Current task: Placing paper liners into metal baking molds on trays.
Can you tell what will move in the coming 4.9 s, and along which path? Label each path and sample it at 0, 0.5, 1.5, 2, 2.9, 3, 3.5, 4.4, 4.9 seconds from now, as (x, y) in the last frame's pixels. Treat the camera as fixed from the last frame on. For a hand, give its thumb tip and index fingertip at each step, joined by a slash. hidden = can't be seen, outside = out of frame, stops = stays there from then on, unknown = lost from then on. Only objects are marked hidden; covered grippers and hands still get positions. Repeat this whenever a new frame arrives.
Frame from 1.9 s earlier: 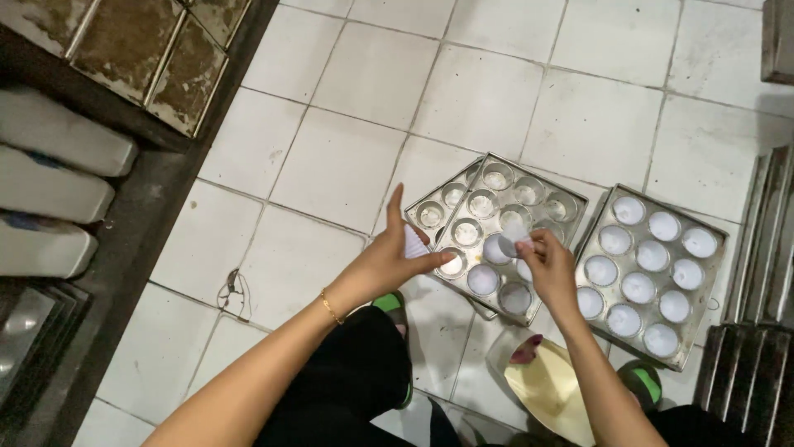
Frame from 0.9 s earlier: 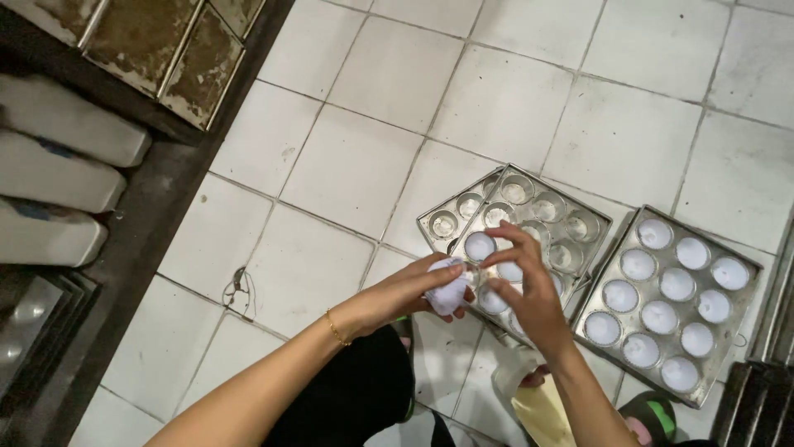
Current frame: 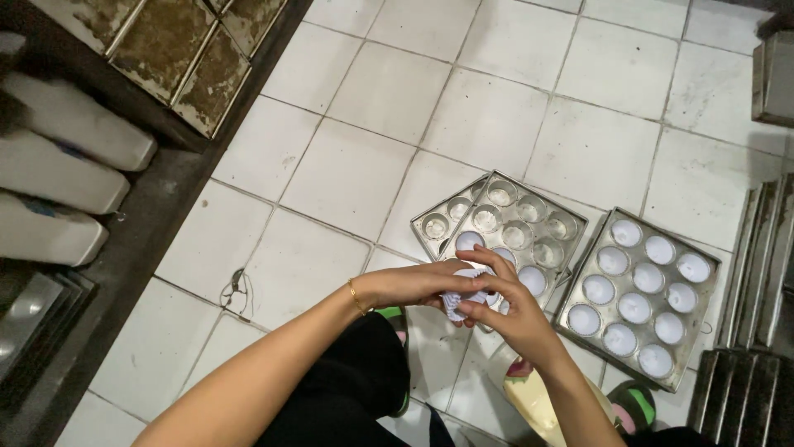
stack of white paper liners: (464, 296) (459, 284) (412, 223) (421, 228) (440, 245) (449, 256) (477, 287) (478, 271) (470, 287)
white paper liner: hidden hidden hidden hidden hidden hidden hidden (486, 263) (493, 281)
left hand: (481, 281)/(479, 309) (477, 270)/(491, 260) (425, 203)/(420, 204) (433, 208)/(431, 210) (440, 216)/(445, 216) (455, 228)/(457, 224) (490, 263)/(499, 294) (486, 270)/(497, 246) (485, 301)/(505, 267)
right hand: (461, 310)/(458, 294) (475, 294)/(479, 291) (461, 296)/(461, 286) (457, 297)/(451, 278) (462, 265)/(462, 253) (490, 253)/(489, 246) (462, 298)/(475, 279) (495, 291)/(500, 286) (516, 305)/(519, 305)

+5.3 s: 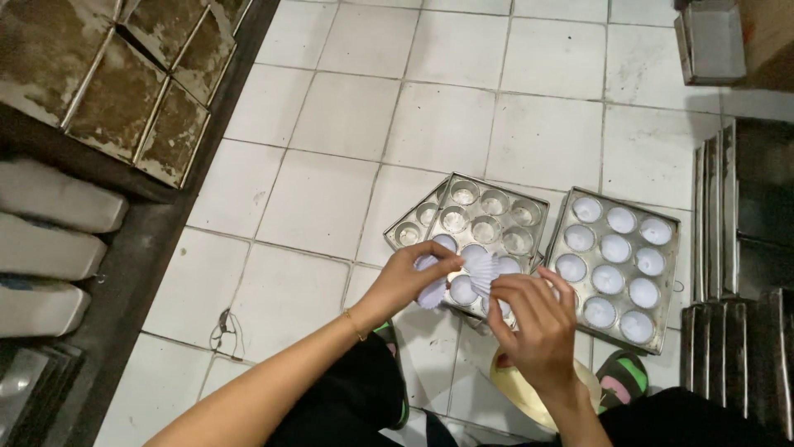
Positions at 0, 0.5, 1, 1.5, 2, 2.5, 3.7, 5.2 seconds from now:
stack of white paper liners: (429, 283) (437, 294) (446, 305) (445, 306) (445, 307) (445, 306) (414, 268) (394, 275)
white paper liner: (479, 273) (482, 290) (502, 298) (505, 298) (501, 304) (496, 305) (549, 255) (509, 236)
left hand: (457, 264)/(457, 265) (471, 290)/(468, 272) (482, 311)/(482, 291) (475, 299)/(485, 289) (478, 308)/(476, 296) (474, 291)/(480, 287) (406, 258)/(389, 258) (386, 224)/(407, 260)
right hand: (495, 299)/(499, 293) (490, 292)/(488, 281) (487, 302)/(488, 291) (486, 306)/(491, 294) (477, 315)/(495, 300) (490, 309)/(498, 300) (544, 258)/(550, 262) (486, 255)/(474, 241)

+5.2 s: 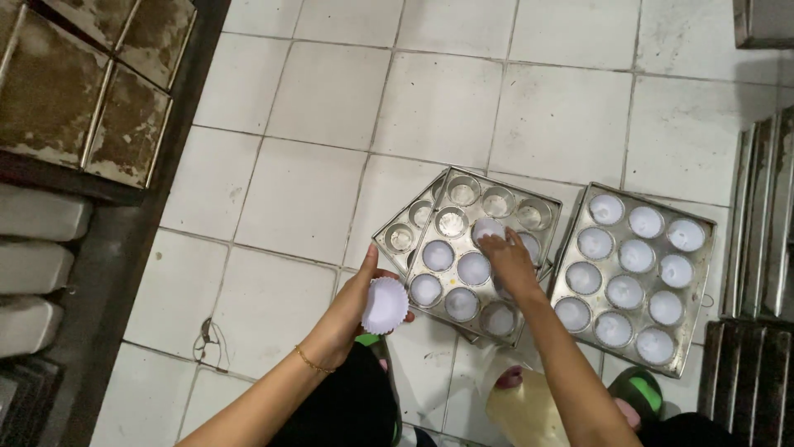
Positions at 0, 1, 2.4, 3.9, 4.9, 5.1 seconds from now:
stack of white paper liners: (383, 305) (435, 335) (429, 314) (403, 289) (424, 336) (422, 319)
white paper liner: hidden hidden (460, 324) (529, 209) stops
left hand: (371, 247)/(399, 282) (446, 311)/(461, 322) (450, 318)/(462, 292) (394, 251)/(417, 271) (437, 306)/(462, 321) (435, 298)/(453, 284)
right hand: (495, 255)/(481, 239) (419, 348)/(424, 319) (477, 330)/(471, 327) (505, 219)/(504, 213) (425, 343)/(425, 323) (436, 328)/(439, 324)

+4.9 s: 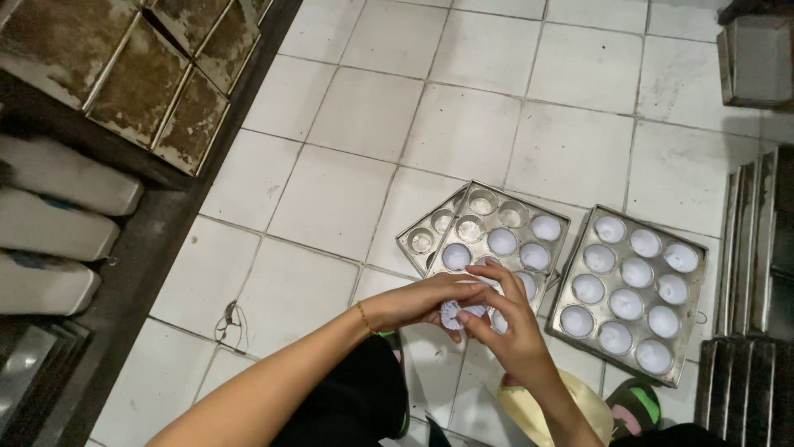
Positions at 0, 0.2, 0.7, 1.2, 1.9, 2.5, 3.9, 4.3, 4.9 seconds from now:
stack of white paper liners: (460, 312) (458, 298) (456, 285) (428, 279) (430, 275) (467, 294) (429, 268) (401, 271) (420, 259)
white paper liner: hidden (468, 292) (492, 291) (532, 250) (508, 223) (509, 209) stops
white paper liner: hidden hidden hidden hidden hidden hidden (499, 262) (466, 237) (465, 222)
left hand: (477, 282)/(493, 302) (475, 274)/(485, 272) (475, 280)/(479, 270) (445, 247)/(438, 257) (430, 248)/(439, 260) (474, 275)/(492, 285) (442, 252)/(444, 253) (402, 243)/(407, 252) (416, 233)/(425, 241)
right hand: (460, 319)/(460, 303) (469, 307)/(473, 303) (492, 304)/(489, 292) (530, 260)/(536, 257) (508, 238)/(500, 218) (451, 306)/(458, 291) (495, 272)/(505, 272) (469, 256)/(461, 249) (470, 244)/(464, 225)

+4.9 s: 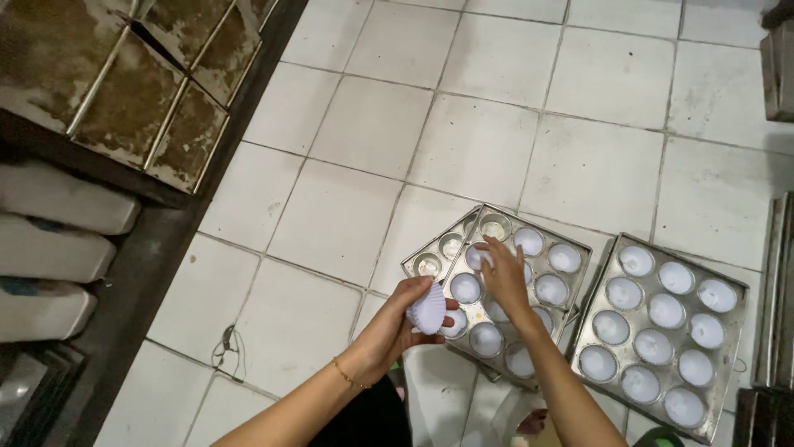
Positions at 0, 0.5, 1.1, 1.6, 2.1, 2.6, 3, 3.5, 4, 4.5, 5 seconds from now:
stack of white paper liners: (427, 307) (467, 353) (466, 350) (466, 336) (449, 310) (399, 310) (396, 308) (413, 301) (447, 304) (448, 309) (493, 333)
metal twelve-cup muffin tray: (509, 289) (509, 289) (509, 289) (509, 289) (509, 289) (509, 289) (509, 289) (500, 289) (616, 301) (640, 334) (671, 328)
white paper liner: hidden hidden hidden (476, 373) (515, 340) (493, 231) (482, 214) (647, 259) stops
left hand: (423, 279)/(433, 282) (481, 326)/(501, 351) (481, 324)/(498, 315) (482, 325)/(497, 313) (465, 300)/(461, 281) (393, 280)/(411, 287) (391, 275)/(408, 288) (404, 272)/(425, 282) (441, 272)/(455, 283) (440, 271)/(466, 300) (499, 303)/(511, 320)
right hand: (484, 271)/(478, 249) (452, 363)/(453, 329) (469, 349)/(471, 330) (488, 352)/(493, 349) (512, 327)/(511, 320) (498, 253)/(486, 239) (493, 244)/(487, 223) (536, 338)/(550, 337) (663, 367)/(670, 355) (703, 389)/(708, 380) (578, 347)/(568, 335)

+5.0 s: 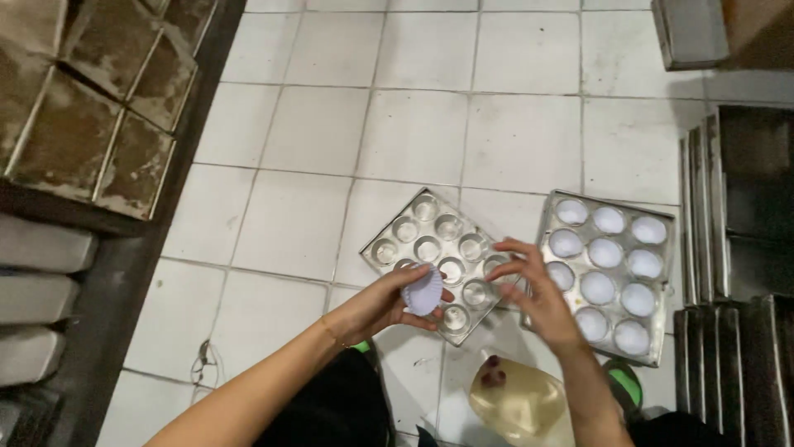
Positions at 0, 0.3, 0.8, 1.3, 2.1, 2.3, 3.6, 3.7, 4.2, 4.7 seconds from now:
stack of white paper liners: (422, 291) (412, 319) (410, 326) (397, 299) (366, 288) (373, 286) (401, 287) (405, 287) (367, 274) (376, 274)
white paper liner: hidden hidden hidden (408, 298) (489, 272) (486, 268) (487, 260) stops
white paper liner: hidden hidden hidden hidden hidden hidden (423, 285) (425, 284) (474, 281) (468, 288)
left hand: (420, 261)/(438, 276) (414, 294)/(441, 303) (413, 307)/(436, 325) (403, 281)/(427, 271) (365, 259)/(374, 271) (366, 254)/(379, 270) (413, 279)/(423, 261) (417, 282)/(426, 263) (380, 259)/(380, 257) (382, 253)/(385, 258)
right hand: (499, 289)/(492, 281) (401, 339)/(402, 315) (403, 344)/(405, 322) (431, 312)/(438, 307) (491, 291)/(481, 280) (487, 285)/(479, 274) (439, 307)/(445, 304) (435, 303)/(433, 291) (476, 294)/(469, 288) (477, 310)/(462, 296)

